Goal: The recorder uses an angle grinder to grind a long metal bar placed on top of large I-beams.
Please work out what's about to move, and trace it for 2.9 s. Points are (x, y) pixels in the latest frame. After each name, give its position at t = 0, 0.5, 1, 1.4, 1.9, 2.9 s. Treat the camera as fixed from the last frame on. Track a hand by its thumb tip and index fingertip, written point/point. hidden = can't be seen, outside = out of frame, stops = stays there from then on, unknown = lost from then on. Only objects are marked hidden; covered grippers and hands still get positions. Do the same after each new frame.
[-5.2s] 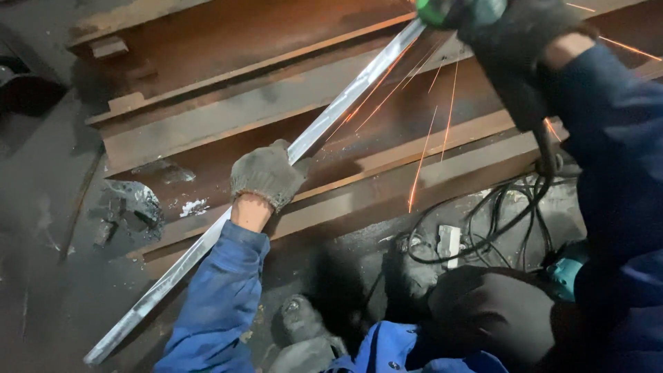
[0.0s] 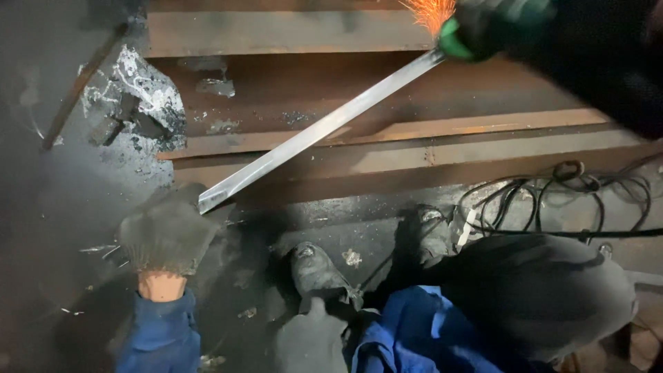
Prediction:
angle grinder with green disc: hidden (419, 115) (551, 88) (505, 65) (483, 70) (579, 42)
long silver metal bar: (347, 112) (356, 96) (370, 98) (362, 103) (373, 97) (433, 60)
left hand: (221, 210)/(197, 202) (220, 207)/(189, 194) (370, 110)/(361, 86) (367, 115)/(362, 83) (365, 118)/(361, 86) (445, 65)/(424, 53)

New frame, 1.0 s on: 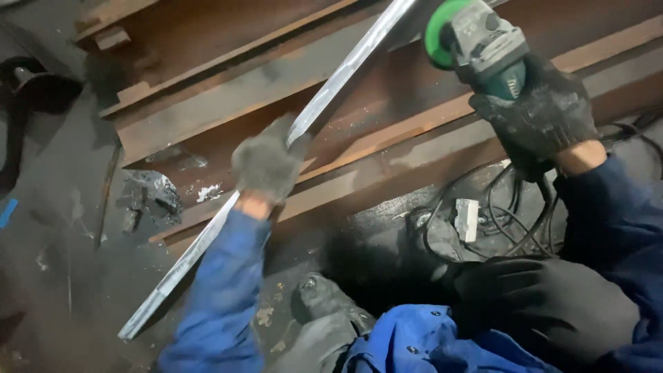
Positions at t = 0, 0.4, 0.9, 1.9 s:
angle grinder with green disc: (485, 50) (420, 48) (398, 62) outside
long silver metal bar: (302, 124) (291, 133) (297, 125) (353, 68)
left hand: (305, 135)/(292, 116) (298, 142)/(286, 116) (296, 146)/(283, 119) (364, 69)/(345, 64)
right hand: (474, 104)/(505, 66) (428, 95)/(445, 51) (411, 105)/(420, 55) (521, 23)/(529, 1)

